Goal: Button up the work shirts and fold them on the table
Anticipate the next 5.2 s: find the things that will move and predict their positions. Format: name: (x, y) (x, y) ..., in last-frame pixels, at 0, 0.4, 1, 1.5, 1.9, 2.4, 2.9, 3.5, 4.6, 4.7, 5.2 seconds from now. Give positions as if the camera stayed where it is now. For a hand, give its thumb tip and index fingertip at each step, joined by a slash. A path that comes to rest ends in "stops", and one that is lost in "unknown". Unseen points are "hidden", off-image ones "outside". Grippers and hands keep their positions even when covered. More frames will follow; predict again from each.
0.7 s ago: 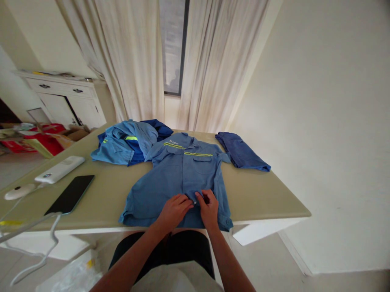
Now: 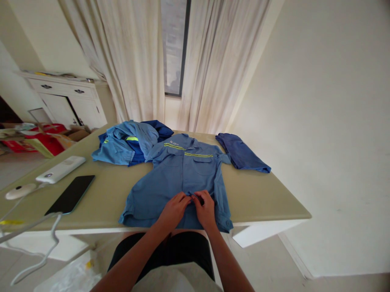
right hand: (194, 196)/(193, 196) (196, 199)/(193, 199) (194, 200)/(193, 202) (194, 202)/(192, 203) (194, 201)/(192, 202) (193, 202)/(191, 202) (193, 202)/(191, 202) (194, 202)/(192, 203) (191, 202)/(190, 202) (192, 202)/(190, 203) (194, 205)/(191, 204)

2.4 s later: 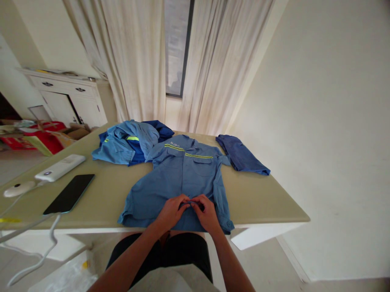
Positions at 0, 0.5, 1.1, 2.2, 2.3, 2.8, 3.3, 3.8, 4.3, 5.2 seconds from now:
left hand: (188, 204)/(190, 203) (187, 204)/(189, 204) (187, 203)/(187, 207) (186, 203)/(189, 204) (187, 203)/(189, 205) (189, 205)/(191, 208) (190, 203)/(193, 205) (189, 204)/(189, 208) (189, 207)/(191, 205) (188, 177)/(193, 174)
right hand: (193, 203)/(191, 203) (193, 203)/(191, 203) (193, 203)/(191, 204) (191, 203)/(189, 203) (192, 203)/(190, 204) (193, 206)/(191, 204) (193, 210)/(190, 208) (192, 212)/(188, 211) (195, 209)/(192, 207) (195, 193)/(195, 191)

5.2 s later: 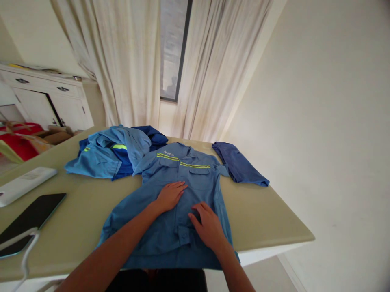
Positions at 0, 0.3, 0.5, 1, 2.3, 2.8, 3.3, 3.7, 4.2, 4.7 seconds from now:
left hand: (183, 192)/(188, 188) (178, 185)/(183, 184) (180, 190)/(183, 186) stops
right hand: (191, 214)/(191, 211) (189, 192)/(190, 187) (189, 190)/(190, 186) (184, 190)/(185, 185) (188, 186)/(186, 187) (187, 184)/(190, 189) (188, 196)/(194, 199) (189, 193)/(194, 197) (190, 182)/(192, 188) (188, 186)/(188, 189)

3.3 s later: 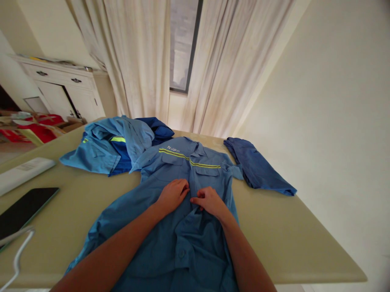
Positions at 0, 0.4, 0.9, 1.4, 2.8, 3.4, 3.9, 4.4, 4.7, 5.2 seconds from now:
left hand: (187, 189)/(187, 190) (186, 190)/(186, 191) (185, 190)/(186, 191) (186, 190)/(188, 191) (189, 187)/(189, 187) (187, 188)/(184, 184) (188, 190)/(190, 188) (190, 187)/(190, 186) (179, 191)/(180, 191) (183, 219)/(186, 216)
right hand: (192, 201)/(198, 204) (193, 198)/(199, 203) (194, 184)/(197, 192) (192, 189)/(193, 191) (192, 189)/(190, 189) (190, 190)/(189, 190) (192, 188)/(191, 188) (192, 184)/(192, 185) (195, 189)/(193, 183) (190, 211)/(189, 212)

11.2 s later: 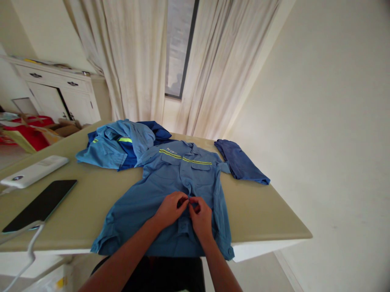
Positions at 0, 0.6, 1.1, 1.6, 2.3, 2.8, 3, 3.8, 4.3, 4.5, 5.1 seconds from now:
left hand: (187, 202)/(188, 202) (186, 201)/(185, 200) (185, 201)/(185, 199) (187, 202)/(189, 201) (186, 204)/(186, 205) (156, 213)/(155, 196) (152, 233)/(151, 213) (185, 181)/(187, 181) stops
right hand: (191, 204)/(190, 200) (190, 204)/(188, 203) (190, 205)/(187, 207) (189, 203)/(188, 203) (190, 200)/(189, 204) (194, 217)/(194, 212) (183, 188)/(189, 187) (192, 176)/(191, 176) (189, 178)/(189, 178) (187, 180)/(186, 180) (188, 178)/(189, 180)

